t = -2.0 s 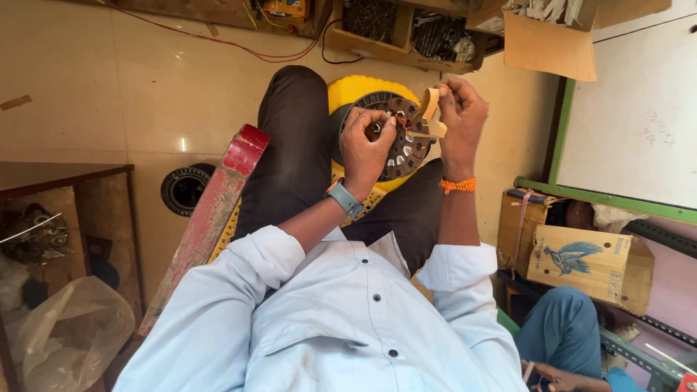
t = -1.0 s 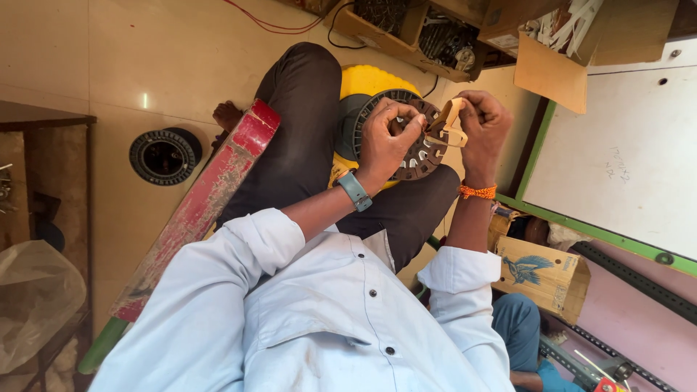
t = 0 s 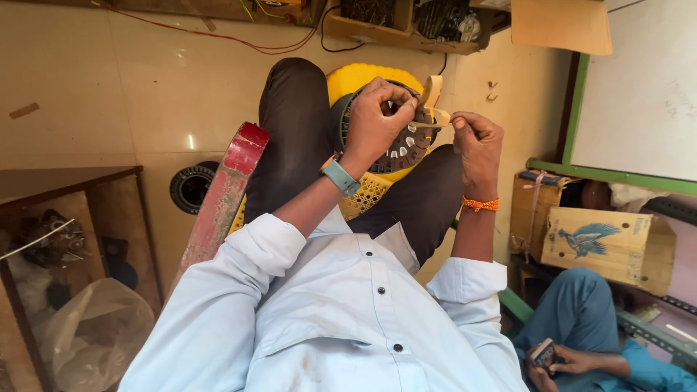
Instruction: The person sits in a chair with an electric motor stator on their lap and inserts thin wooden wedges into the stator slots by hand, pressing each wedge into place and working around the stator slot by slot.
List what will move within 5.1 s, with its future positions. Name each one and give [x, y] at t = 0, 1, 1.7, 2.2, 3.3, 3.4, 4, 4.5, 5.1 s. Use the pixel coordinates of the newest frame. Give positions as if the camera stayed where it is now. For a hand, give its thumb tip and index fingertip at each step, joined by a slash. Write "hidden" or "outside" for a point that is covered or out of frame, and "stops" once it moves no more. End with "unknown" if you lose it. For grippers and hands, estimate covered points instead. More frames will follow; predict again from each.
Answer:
round slotted motor stator with shaft: [403, 133] [405, 127] [381, 129] [390, 135] [378, 134] [378, 134] [382, 136] [384, 136] [392, 139]
curved tan guide strip: [433, 102] [437, 102] [386, 106] [398, 119] [390, 122] [390, 123] [399, 122] [400, 119] [408, 123]
left hand: [413, 100]/[409, 102] [408, 131]/[404, 119] [373, 161]/[352, 82] [387, 176]/[385, 109] [371, 160]/[376, 119] [371, 159]/[376, 119] [379, 156]/[387, 122] [377, 115]/[369, 76] [388, 172]/[382, 117]
right hand: [453, 110]/[447, 111] [444, 167]/[435, 169] [407, 194]/[397, 192] [400, 202]/[391, 200] [397, 134]/[401, 128] [397, 135]/[401, 129] [395, 145]/[400, 136] [393, 148]/[399, 139] [405, 153]/[397, 149]

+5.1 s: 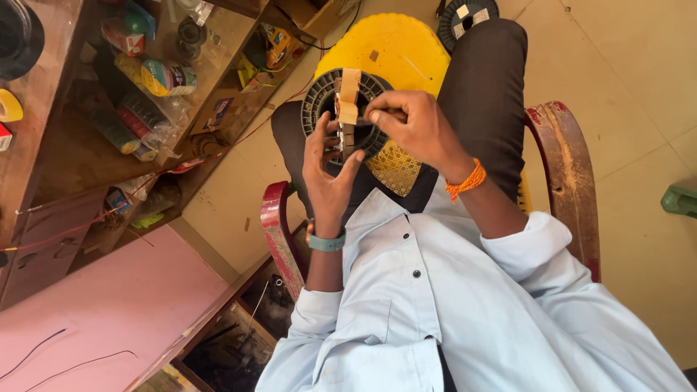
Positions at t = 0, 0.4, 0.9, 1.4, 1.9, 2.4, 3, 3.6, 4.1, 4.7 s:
round slotted motor stator with shaft: [346, 122] [347, 121] [352, 115] [341, 122] [334, 138] [356, 115] [354, 117] [351, 126] [349, 129] [358, 126]
curved tan guide strip: [348, 96] [352, 96] [375, 117] [381, 113] [361, 126] [390, 97] [384, 106] [380, 116] [377, 118] [387, 110]
left hand: [365, 152]/[325, 113] [367, 144]/[335, 113] [338, 140]/[337, 109] [350, 140]/[328, 135] [365, 147]/[322, 138] [381, 111]/[361, 97] [373, 111]/[355, 98] [374, 120]/[354, 105] [373, 121]/[352, 107] [379, 110]/[345, 86]
right hand: [377, 117]/[373, 117] [371, 129]/[363, 118] [362, 143]/[360, 138] [403, 142]/[394, 135] [430, 102]/[423, 99] [424, 117]/[416, 113] [385, 143]/[377, 134] [372, 162]/[367, 149] [342, 67]/[351, 72] [350, 57]/[356, 57]

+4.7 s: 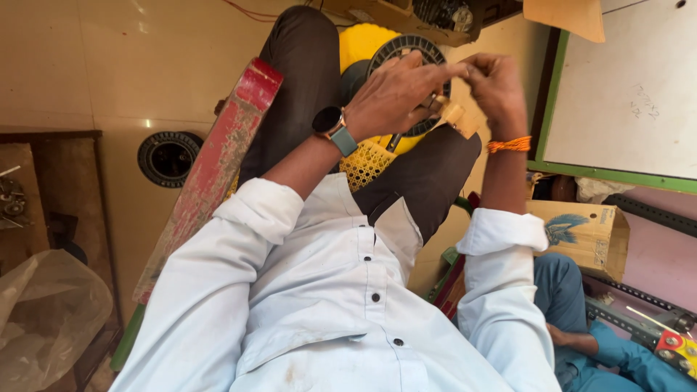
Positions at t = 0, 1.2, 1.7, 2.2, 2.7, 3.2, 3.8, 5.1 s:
curved tan guide strip: [457, 117] [436, 136] [416, 156] [416, 150] [412, 143] [411, 134] [403, 121] [417, 114]
left hand: [439, 111]/[461, 71] [405, 126]/[427, 97] [407, 130]/[422, 100] [404, 128]/[420, 98] [396, 130]/[417, 98] [397, 119]/[434, 102] [392, 113]/[417, 98] [391, 109]/[417, 86]
right hand: [450, 56]/[446, 61] [441, 146]/[441, 148] [419, 165]/[417, 160] [414, 161]/[412, 151] [418, 145]/[420, 143] [414, 141]/[416, 141] [398, 138]/[402, 134] [377, 135]/[379, 127]

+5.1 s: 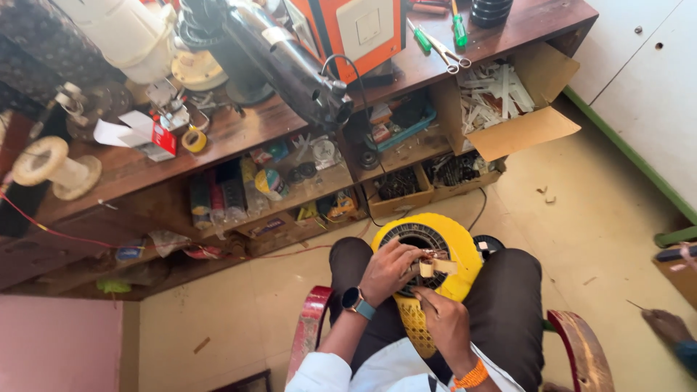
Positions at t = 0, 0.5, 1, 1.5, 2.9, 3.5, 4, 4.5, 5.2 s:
curved tan guide strip: [437, 267] [441, 264] [448, 260] [449, 263] [444, 283] [438, 267] [437, 261] [440, 262] [434, 265]
left hand: [417, 273]/[422, 250] [428, 266]/[426, 251] [430, 265]/[423, 251] [435, 264]/[421, 235] [420, 285]/[420, 260] [417, 275]/[421, 254] [420, 270]/[425, 253] [427, 271]/[429, 255] [417, 270]/[422, 255]
right hand: [417, 297]/[417, 289] [446, 328]/[444, 321] [433, 233]/[440, 234] [429, 222]/[435, 221] [467, 321]/[459, 315] [431, 315]/[424, 305] [439, 308]/[428, 295] [435, 301]/[429, 294] [453, 306]/[453, 291]

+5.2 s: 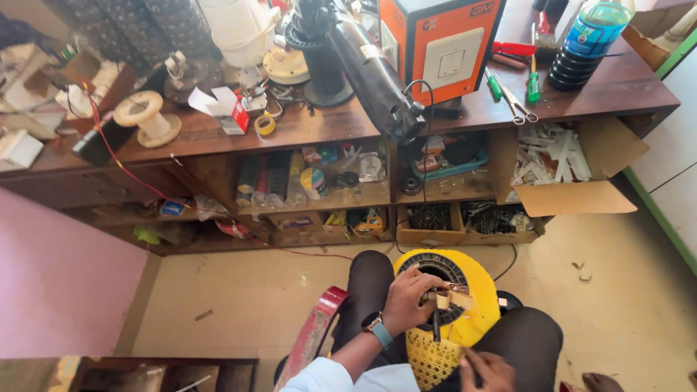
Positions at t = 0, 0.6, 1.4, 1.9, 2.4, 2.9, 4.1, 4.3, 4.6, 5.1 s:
round slotted motor stator with shaft: [438, 293] [438, 293] [433, 288] [433, 288] [433, 288] [435, 288] [431, 278] [433, 280] stops
curved tan guide strip: [453, 299] [457, 298] [451, 300] [451, 300] [451, 300] [451, 303] [438, 276] [440, 278] [441, 281] [445, 281]
right hand: [460, 348]/[464, 334] [607, 372]/[619, 363] [603, 353]/[604, 344] [575, 391]/[577, 377] [493, 333]/[496, 315] [454, 313]/[460, 292] [467, 296]/[470, 283] [448, 291]/[456, 269] stops

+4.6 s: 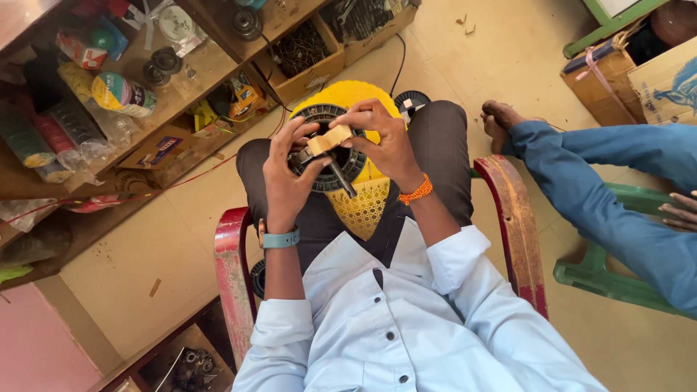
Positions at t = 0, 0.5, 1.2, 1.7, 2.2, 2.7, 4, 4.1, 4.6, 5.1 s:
round slotted motor stator with shaft: [322, 147] [327, 144] [318, 146] [315, 142] [318, 144] [321, 151] [332, 152] stops
curved tan guide strip: [329, 139] [334, 136] [331, 136] [324, 131] [330, 134] [337, 147] [363, 152] [365, 152] [359, 157] [358, 169]
left hand: [328, 158]/[300, 117] [342, 154]/[295, 102] [332, 147]/[295, 127] [329, 144]/[290, 125] [332, 146]/[295, 124] [337, 156]/[294, 123] [348, 159]/[324, 128] [346, 158]/[332, 136] [340, 162]/[334, 149] [331, 175]/[329, 152]
right hand: [340, 142]/[336, 117] [341, 141]/[340, 113] [373, 131]/[370, 122] [353, 156]/[347, 157] [343, 182]/[334, 176] [325, 194]/[310, 186] [325, 97]/[329, 93] [321, 101]/[325, 99] [352, 89]/[360, 90] [387, 133]/[389, 136]

